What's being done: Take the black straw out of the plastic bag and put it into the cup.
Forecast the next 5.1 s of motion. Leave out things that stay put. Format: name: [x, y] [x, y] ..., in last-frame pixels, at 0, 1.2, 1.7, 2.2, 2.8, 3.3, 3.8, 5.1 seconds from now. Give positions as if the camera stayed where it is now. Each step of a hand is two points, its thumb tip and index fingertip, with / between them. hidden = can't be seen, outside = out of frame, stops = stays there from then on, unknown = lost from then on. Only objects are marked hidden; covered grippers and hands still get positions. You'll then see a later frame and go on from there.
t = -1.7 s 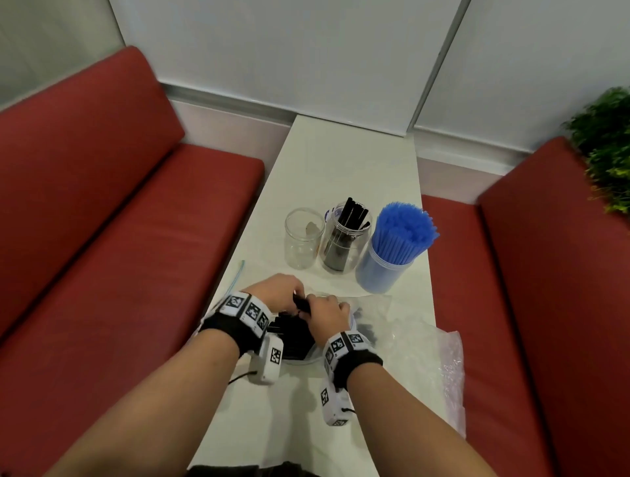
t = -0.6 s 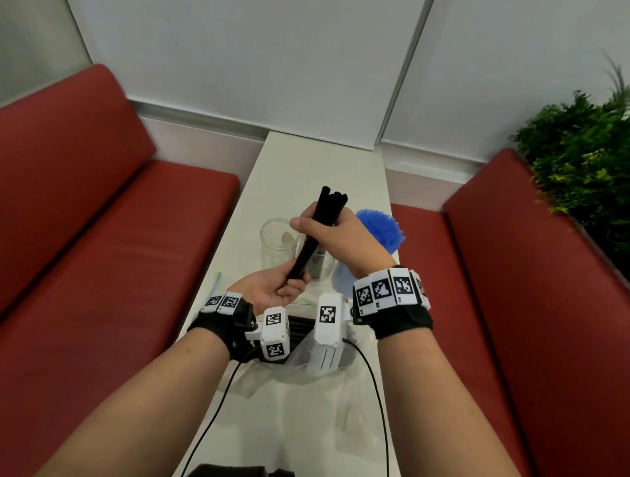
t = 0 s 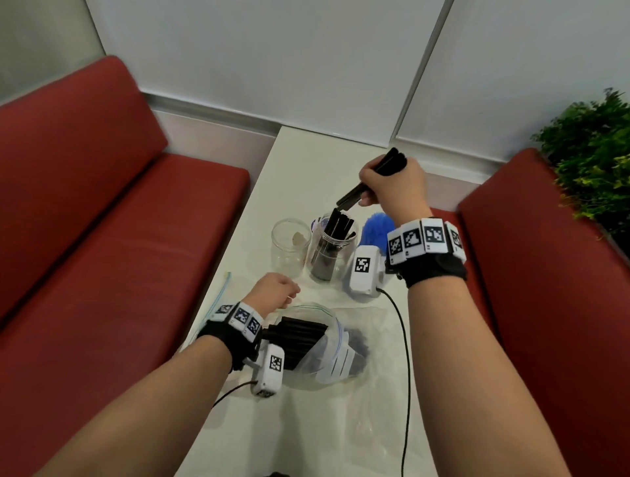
bunch of black straws: hidden [304, 303] [345, 210] [336, 227] [357, 196] [339, 220] hidden hidden
left hand: [295, 287]/[298, 293] [295, 294]/[291, 294] [311, 245]/[328, 265] [317, 251]/[316, 261] [295, 273]/[299, 278] [311, 333]/[304, 323] [303, 320]/[303, 320] [262, 266]/[258, 270]
right hand: [369, 175]/[366, 177] [293, 318]/[298, 317] [316, 193]/[332, 211] [312, 221]/[322, 232] [352, 192]/[353, 195] [330, 219]/[343, 211] [319, 319]/[309, 313] [306, 332]/[304, 325]

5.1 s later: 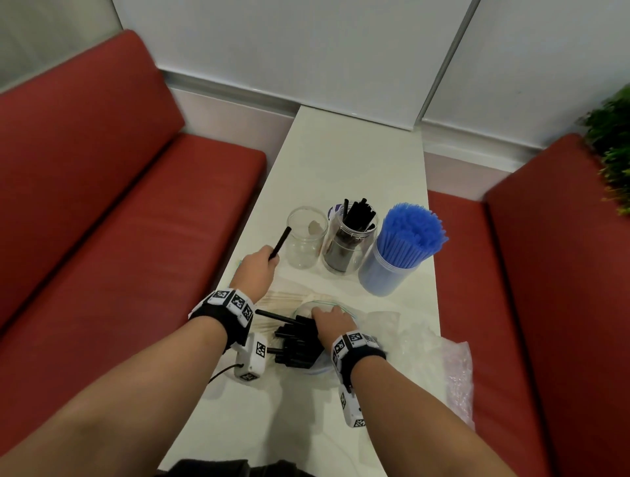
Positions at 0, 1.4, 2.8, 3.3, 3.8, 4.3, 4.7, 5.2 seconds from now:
bunch of black straws: [303, 327] [343, 235] [355, 240] [384, 181] [350, 210] hidden hidden hidden
bunch of black straws: hidden hidden hidden hidden hidden [326, 311] [337, 271] [369, 199]
left hand: [276, 256]/[273, 260] [346, 244]/[356, 257] [367, 272]/[343, 271] [329, 319]/[329, 319] [315, 335]/[313, 321] [310, 302]/[307, 298] [317, 240]/[329, 199] [348, 234]/[365, 250]
right hand: [319, 325]/[318, 317] [356, 199]/[379, 184] [352, 223]/[355, 225] [380, 170]/[382, 174] [356, 192]/[361, 177] [323, 301]/[315, 283] [318, 264]/[320, 271] [337, 183]/[349, 196]

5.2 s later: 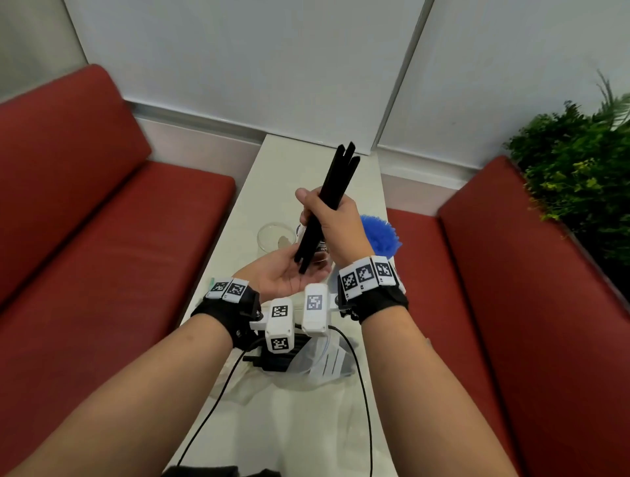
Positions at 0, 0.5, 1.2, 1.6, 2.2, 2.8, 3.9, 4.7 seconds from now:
bunch of black straws: [326, 207] [315, 233] [325, 216] hidden hidden hidden hidden hidden
bunch of black straws: hidden hidden hidden hidden hidden [300, 283] [330, 208] [352, 180]
left hand: [312, 240]/[329, 255] [292, 246]/[298, 254] [304, 290]/[306, 291] [303, 346]/[292, 321] [289, 328]/[289, 325] [328, 257]/[317, 247] [317, 237]/[325, 245] [301, 227]/[307, 230]
right hand: [298, 194]/[309, 205] [305, 230]/[307, 232] [323, 217]/[320, 216] [311, 210]/[320, 193] [309, 258]/[295, 251] [280, 279]/[285, 279] [307, 184]/[319, 192] [346, 180]/[349, 174]

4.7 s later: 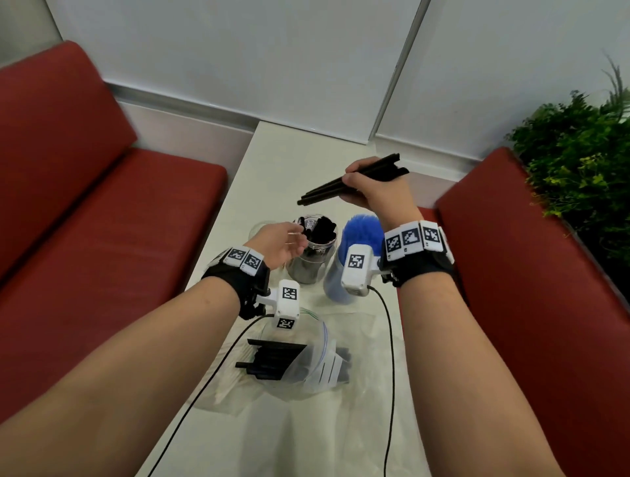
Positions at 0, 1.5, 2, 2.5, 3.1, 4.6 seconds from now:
bunch of black straws: [352, 181] [316, 221] hidden hidden hidden hidden
bunch of black straws: hidden hidden hidden [276, 324] [305, 257] [332, 212]
left hand: [296, 229]/[302, 232] [298, 233]/[300, 221] [272, 314]/[273, 320] [239, 312]/[248, 316] [291, 280]/[301, 285] [304, 233]/[298, 230]
right hand: [346, 181]/[349, 175] [297, 233]/[305, 215] [287, 329]/[284, 321] [278, 331]/[280, 325] [297, 234]/[306, 232] [327, 209]/[331, 212]

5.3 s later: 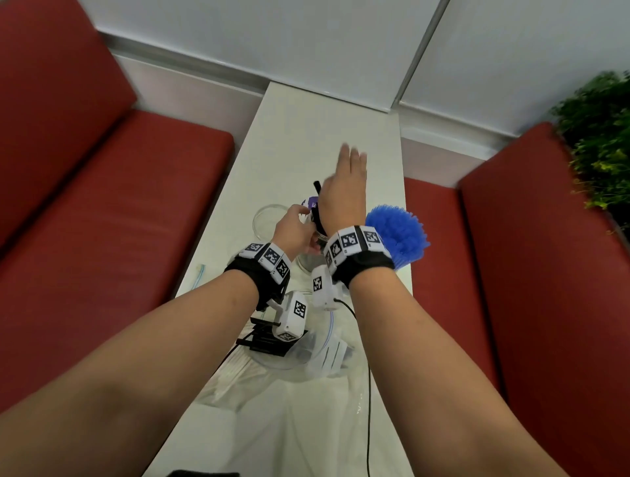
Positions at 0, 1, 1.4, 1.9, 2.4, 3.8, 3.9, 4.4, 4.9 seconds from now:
bunch of black straws: hidden [268, 338] [268, 324] [288, 312] [325, 247] [353, 173] [369, 163] [368, 180] [364, 161]
left hand: [314, 222]/[309, 213] [252, 324]/[250, 317] [239, 339]/[248, 323] [249, 313]/[263, 304] [287, 260]/[310, 283] [320, 197]/[328, 204] [315, 203]/[319, 210] [322, 227]/[310, 219] [322, 228]/[313, 217]
right hand: [336, 178]/[346, 144] [274, 349]/[281, 326] [277, 328]/[276, 331] [280, 321]/[279, 315] [318, 214]/[325, 211] [341, 169]/[343, 168] [361, 157]/[362, 156] [363, 182]/[362, 180] [358, 156]/[358, 158]

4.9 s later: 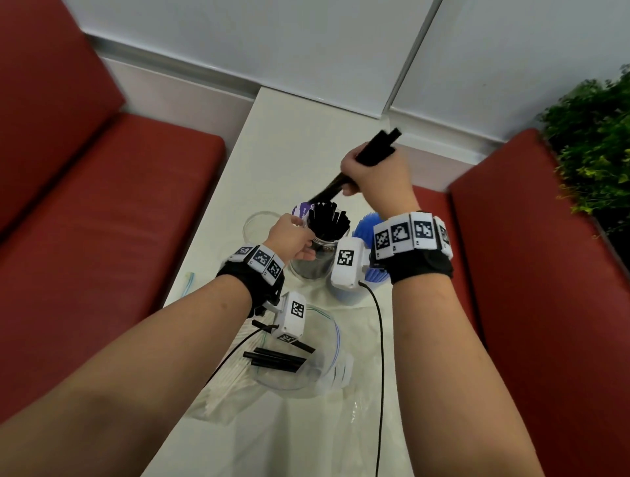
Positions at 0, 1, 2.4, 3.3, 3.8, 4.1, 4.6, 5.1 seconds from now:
bunch of black straws: [354, 169] [346, 191] [344, 174] [330, 214] hidden hidden hidden hidden
bunch of black straws: [277, 360] [277, 360] [277, 360] [277, 360] [277, 360] [270, 354] [312, 269] [346, 261]
left hand: [314, 236]/[304, 224] [310, 235]/[313, 219] [317, 232]/[304, 216] [303, 226]/[304, 225] [257, 313]/[255, 319] [238, 335]/[242, 332] [278, 286]/[292, 309] [311, 279]/[330, 295]
right hand: [348, 164]/[349, 166] [344, 185]/[345, 185] [352, 158]/[350, 160] [298, 217]/[310, 207] [283, 351]/[287, 325] [284, 361]/[283, 343] [288, 231]/[303, 242] [327, 213]/[348, 212]

